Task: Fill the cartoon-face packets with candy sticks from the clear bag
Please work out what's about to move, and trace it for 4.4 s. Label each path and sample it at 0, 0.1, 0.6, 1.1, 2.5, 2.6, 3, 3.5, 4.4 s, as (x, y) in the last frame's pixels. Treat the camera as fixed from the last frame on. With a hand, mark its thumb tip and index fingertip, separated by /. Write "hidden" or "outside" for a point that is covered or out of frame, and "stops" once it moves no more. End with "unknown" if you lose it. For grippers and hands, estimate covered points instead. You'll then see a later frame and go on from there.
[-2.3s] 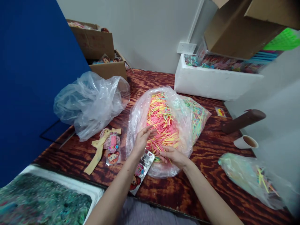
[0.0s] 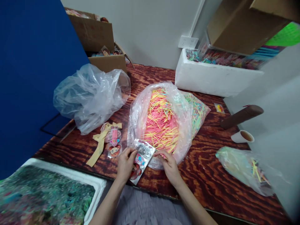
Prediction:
cartoon-face packet: (140, 162) (140, 162) (134, 156) (138, 160) (143, 158) (144, 158) (144, 159) (141, 158) (120, 141)
bunch of candy sticks: (162, 156) (162, 155) (162, 156) (163, 156) (162, 135) (160, 133) (149, 149) (144, 155) hidden
left hand: (137, 151)/(137, 154) (136, 150)/(137, 154) (131, 144)/(130, 143) (138, 147)/(137, 148) (144, 151)/(146, 151) (146, 151)/(147, 152) (146, 152)/(147, 151) (143, 152)/(143, 150) (117, 132)/(117, 129)
right hand: (160, 155)/(155, 156) (160, 155)/(155, 157) (160, 156)/(155, 157) (159, 155)/(155, 157) (160, 132)/(159, 130) (160, 130)/(159, 130) (151, 143)/(147, 142) (150, 148)/(146, 145) (155, 140)/(152, 140)

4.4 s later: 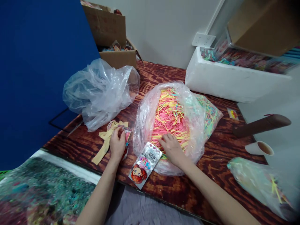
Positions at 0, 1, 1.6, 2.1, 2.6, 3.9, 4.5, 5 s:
cartoon-face packet: (145, 165) (145, 165) (145, 165) (145, 165) (145, 165) (150, 166) (149, 163) (156, 165)
bunch of candy sticks: hidden hidden (171, 129) (172, 151) (175, 159) (173, 160) (173, 160) (170, 144)
left hand: (124, 132)/(124, 128) (144, 144)/(147, 141) (156, 138)/(156, 130) (164, 149)/(165, 136) (163, 160)/(165, 147) (144, 148)/(144, 149) (143, 147)/(144, 147) (157, 154)/(159, 156)
right hand: (162, 144)/(160, 143) (169, 133)/(169, 136) (170, 135)/(172, 140) (169, 153)/(168, 155) (171, 158)/(166, 159) (169, 158)/(165, 160) (169, 158)/(166, 160) (177, 134)/(170, 138)

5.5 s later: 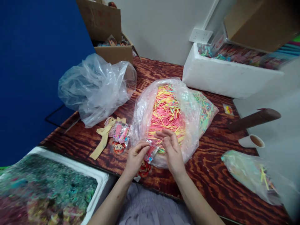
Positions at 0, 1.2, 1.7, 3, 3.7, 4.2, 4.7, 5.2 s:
cartoon-face packet: (148, 156) (124, 136) (118, 134) (122, 139) stops
bunch of candy sticks: hidden hidden (169, 116) (172, 149) (187, 150) (201, 151) (187, 151) (174, 151)
left hand: (149, 147)/(151, 147) (120, 127)/(117, 122) (132, 132)/(134, 128) (156, 142)/(160, 138) (155, 148)/(158, 149) (147, 150)/(149, 149) (148, 149)/(148, 146) (173, 155)/(175, 139)
right hand: (162, 138)/(159, 133) (156, 128)/(155, 129) (166, 119)/(166, 122) (170, 148)/(168, 147) (170, 143)/(165, 144) (198, 150)/(195, 153) unknown

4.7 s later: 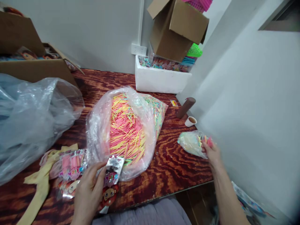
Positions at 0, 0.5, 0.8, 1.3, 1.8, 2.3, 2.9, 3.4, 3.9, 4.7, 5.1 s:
cartoon-face packet: (111, 180) (111, 180) (111, 180) (109, 179) (105, 184) (97, 185) (97, 186) (101, 187) (107, 181) (109, 178) (110, 178)
bunch of candy sticks: (145, 152) (135, 158) (133, 161) (131, 163) (132, 164) (131, 165) (131, 153) (131, 150) (130, 147) (120, 156) (120, 156)
left hand: (107, 169)/(108, 165) (133, 163)/(131, 147) (114, 167)/(113, 156) (107, 172)/(105, 172) (102, 169)/(108, 164) (96, 167)/(97, 169) (95, 170)/(98, 172) (97, 171)/(101, 171) (105, 170)/(109, 171) (110, 173)/(115, 172) (111, 174)/(116, 170)

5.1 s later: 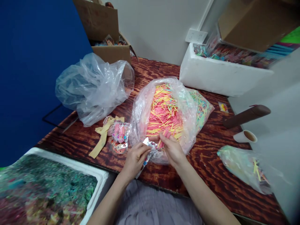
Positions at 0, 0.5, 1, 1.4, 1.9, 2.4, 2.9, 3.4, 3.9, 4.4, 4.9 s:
cartoon-face packet: (148, 153) (146, 153) (138, 158) (125, 143) (123, 135) (122, 130) (121, 138) stops
bunch of candy sticks: (163, 139) (152, 147) hidden hidden hidden hidden hidden hidden hidden hidden hidden
bunch of candy sticks: hidden hidden hidden hidden hidden hidden (162, 122) (179, 117) (167, 143) (167, 150) (167, 149)
left hand: (150, 150)/(154, 150) (147, 148)/(150, 147) (141, 146)/(142, 144) (127, 134)/(126, 136) (121, 127)/(119, 122) (127, 134)/(128, 129) (142, 136)/(142, 130) (152, 138)/(153, 132) (167, 145)/(170, 132) (146, 148)/(143, 142) (145, 148)/(141, 145)
right hand: (160, 133)/(155, 138) (158, 140)/(156, 133) (146, 149)/(141, 143) (155, 135)/(150, 133) (151, 133)/(150, 133) (154, 130)/(153, 131) (160, 124)/(156, 122) (175, 120)/(170, 120) (162, 145)/(159, 142) (164, 149)/(161, 151) (164, 149)/(160, 151)

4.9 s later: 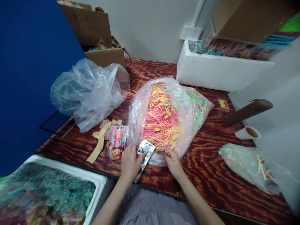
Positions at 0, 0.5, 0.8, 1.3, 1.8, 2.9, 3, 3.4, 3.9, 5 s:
cartoon-face packet: (144, 156) (143, 159) (141, 160) (137, 158) (146, 157) (140, 159) (140, 159) (131, 171) (116, 145) (115, 145)
bunch of candy sticks: (164, 151) (164, 153) (165, 153) (164, 153) (166, 135) hidden hidden hidden hidden hidden
left hand: (143, 151)/(139, 148) (139, 148)/(139, 153) (136, 147)/(138, 145) (132, 143)/(136, 141) (148, 150)/(152, 150) (142, 151)/(145, 150) (140, 152)/(142, 151) (133, 164)/(137, 160) (111, 137)/(112, 137) (146, 154)/(145, 143)
right hand: (161, 151)/(158, 153) (161, 151)/(158, 153) (161, 152)/(158, 152) (162, 152)/(158, 152) (169, 132)/(166, 132) (150, 151)/(146, 145) (150, 153)/(145, 148) (136, 167)/(127, 162) (170, 148)/(168, 148) (169, 146)/(165, 144)

